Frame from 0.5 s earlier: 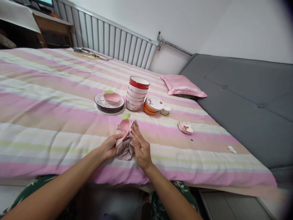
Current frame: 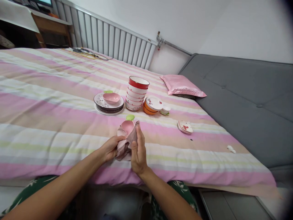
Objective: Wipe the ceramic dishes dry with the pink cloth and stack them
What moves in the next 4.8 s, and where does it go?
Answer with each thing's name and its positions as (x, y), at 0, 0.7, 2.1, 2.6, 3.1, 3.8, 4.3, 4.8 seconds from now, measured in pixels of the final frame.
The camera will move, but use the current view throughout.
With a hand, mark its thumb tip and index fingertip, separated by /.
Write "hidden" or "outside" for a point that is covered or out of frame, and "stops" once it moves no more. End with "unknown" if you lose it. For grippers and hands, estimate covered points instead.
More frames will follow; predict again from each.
pink bowl with green leaf handle: (128, 128) (135, 139) (136, 143) (132, 136) (132, 139) (134, 148) (135, 153) (135, 142)
pink cloth: (126, 145) (125, 149) (125, 146) (123, 149) (123, 151) (127, 137) (131, 139) (126, 150)
right hand: (134, 142)/(138, 127) (148, 134)/(139, 129) (142, 138)/(142, 139) (140, 135)/(143, 127) (147, 138)/(140, 126) (140, 134)/(134, 127) (137, 139)/(132, 131) (141, 135)/(139, 127)

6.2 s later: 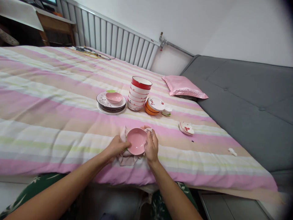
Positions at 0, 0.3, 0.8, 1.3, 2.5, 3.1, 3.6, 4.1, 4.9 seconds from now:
pink bowl with green leaf handle: (136, 141) (137, 143) (137, 142) (134, 135) (131, 130) (137, 142) (134, 143) (135, 145) (154, 130)
pink cloth: (128, 157) (128, 158) (129, 158) (130, 154) (143, 143) (147, 147) (143, 143) (139, 144) (134, 138)
left hand: (132, 145)/(130, 144) (132, 146)/(129, 146) (132, 145)/(128, 145) (131, 141)/(130, 139) (128, 137)/(127, 134) (128, 144)/(126, 145) (127, 144)/(125, 146) (128, 145)/(125, 147) (126, 127)/(126, 129)
right hand: (150, 131)/(145, 127) (146, 131)/(141, 127) (145, 131)/(139, 128) (149, 130)/(143, 137) (165, 128)/(158, 127) (155, 126)/(148, 127) (145, 135)/(145, 125) (142, 135)/(138, 131) (159, 129)/(156, 131)

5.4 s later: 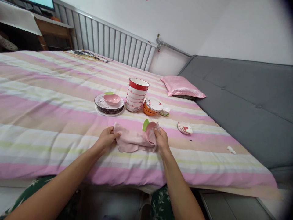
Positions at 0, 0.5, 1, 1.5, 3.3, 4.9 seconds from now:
pink bowl with green leaf handle: (151, 132) (129, 137) (129, 138) (138, 124) (144, 121) (141, 120)
pink cloth: (133, 140) (133, 146) (139, 142) (147, 131) (152, 123) (150, 122)
left hand: (125, 134)/(122, 130) (125, 132)/(123, 131) (122, 136)/(124, 127) (133, 120)/(134, 112) (141, 117)/(142, 116) (138, 116)/(140, 114)
right hand: (155, 128)/(153, 131) (137, 132)/(136, 133) (135, 136)/(135, 134) (142, 122)/(141, 121) unknown

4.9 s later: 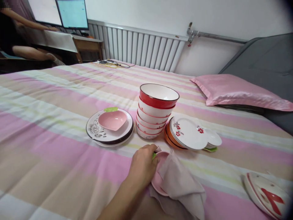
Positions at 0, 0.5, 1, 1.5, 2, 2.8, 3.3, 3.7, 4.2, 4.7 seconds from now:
pink bowl with green leaf handle: (160, 172) (159, 171) (160, 167) (163, 168) (163, 169) (168, 167) (169, 160) (169, 159) (168, 164) (166, 157)
pink cloth: (181, 185) (181, 183) (179, 184) (180, 186) (180, 187) (185, 187) (179, 193) (181, 186) (175, 173) (166, 187)
left hand: (156, 159)/(160, 154) (154, 159)/(160, 155) (157, 155)/(158, 152) (158, 154)/(159, 150) (159, 155)/(159, 150) (184, 197)/(176, 186) (172, 169)/(166, 177) (171, 150)/(165, 160) (178, 153)/(171, 163) (168, 145)/(165, 157)

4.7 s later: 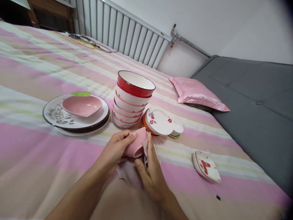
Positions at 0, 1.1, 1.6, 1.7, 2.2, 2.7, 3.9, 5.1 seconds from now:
pink bowl with green leaf handle: (136, 143) (142, 147) (137, 148) (137, 149) (140, 166) (134, 167) (130, 167) (131, 162)
pink cloth: (134, 169) (138, 170) (135, 163) (136, 162) (144, 145) (143, 154) (137, 153) (140, 147)
left hand: (139, 131)/(136, 142) (144, 156)/(144, 157) (139, 157)/(140, 162) (140, 158)/(142, 161) (143, 175)/(146, 176) (141, 167)/(140, 167) (139, 136)/(140, 154) (135, 130)/(141, 148)
right hand: (138, 160)/(151, 136) (144, 159)/(153, 135) (136, 168)/(144, 140) (134, 169)/(143, 141) (158, 160)/(152, 138) (143, 163)/(140, 143) (141, 172)/(132, 156) (147, 159)/(140, 145)

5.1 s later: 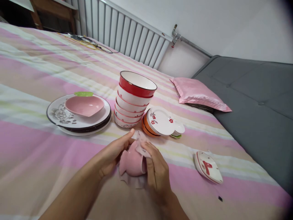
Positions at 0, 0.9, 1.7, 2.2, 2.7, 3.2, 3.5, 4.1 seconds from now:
pink bowl with green leaf handle: (133, 161) (131, 161) (133, 166) (140, 166) (146, 165) (148, 164) (142, 168) (136, 159)
pink cloth: (142, 147) (132, 152) (140, 159) (150, 158) (159, 160) (159, 157) (152, 155) (146, 151)
left hand: (137, 129)/(143, 148) (136, 131)/(144, 148) (143, 135)/(143, 153) (152, 159)/(149, 164) (152, 168)/(148, 174) (153, 176)/(151, 178) (157, 169)/(150, 172) (148, 150)/(142, 160)
right hand: (149, 159)/(142, 144) (131, 169)/(125, 157) (147, 157)/(140, 142) (154, 148)/(144, 140) (159, 147)/(150, 142) (166, 149)/(158, 139) (158, 155)/(160, 137) (145, 160)/(146, 138)

